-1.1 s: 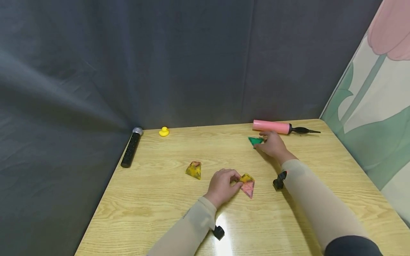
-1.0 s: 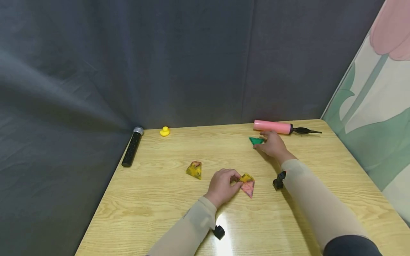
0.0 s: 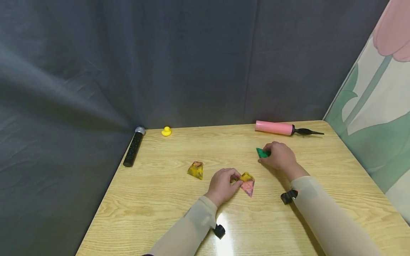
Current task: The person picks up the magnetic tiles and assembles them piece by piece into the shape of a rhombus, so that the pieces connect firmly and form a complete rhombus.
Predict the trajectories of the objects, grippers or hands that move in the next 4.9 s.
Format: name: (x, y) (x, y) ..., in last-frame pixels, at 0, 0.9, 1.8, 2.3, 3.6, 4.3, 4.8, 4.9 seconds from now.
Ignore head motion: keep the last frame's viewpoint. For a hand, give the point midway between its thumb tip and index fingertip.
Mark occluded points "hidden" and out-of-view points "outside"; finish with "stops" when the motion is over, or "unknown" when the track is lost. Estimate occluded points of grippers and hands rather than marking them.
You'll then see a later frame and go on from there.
green triangular magnetic tile: (262, 153) (271, 168) (266, 168) (260, 173) (249, 180) stops
right hand: (266, 156) (280, 169) (275, 167) (267, 170) (255, 179) stops

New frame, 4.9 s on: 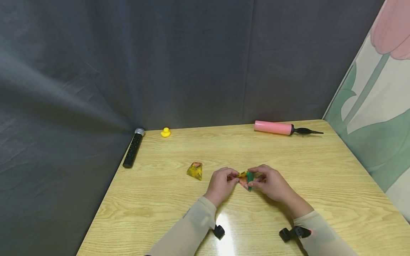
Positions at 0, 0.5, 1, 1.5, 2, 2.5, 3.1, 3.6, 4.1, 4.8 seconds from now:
pink and yellow joined magnetic tiles: (243, 179) (244, 177) (247, 172) (246, 170) (246, 170) (246, 169) (244, 170) (241, 174) (239, 176) (237, 175)
yellow magnetic tile pyramid: (195, 171) (195, 171) (195, 171) (195, 171) (196, 170) (196, 171) (205, 172) (218, 175) (225, 176) (229, 177)
left hand: (244, 178) (246, 176) (231, 165) (205, 156) (199, 164) (199, 171) (209, 172) (222, 175) (229, 176) (233, 176)
right hand: (253, 178) (254, 176) (257, 173) (259, 172) (258, 170) (259, 170) (257, 172) (254, 176) (252, 178) (251, 177)

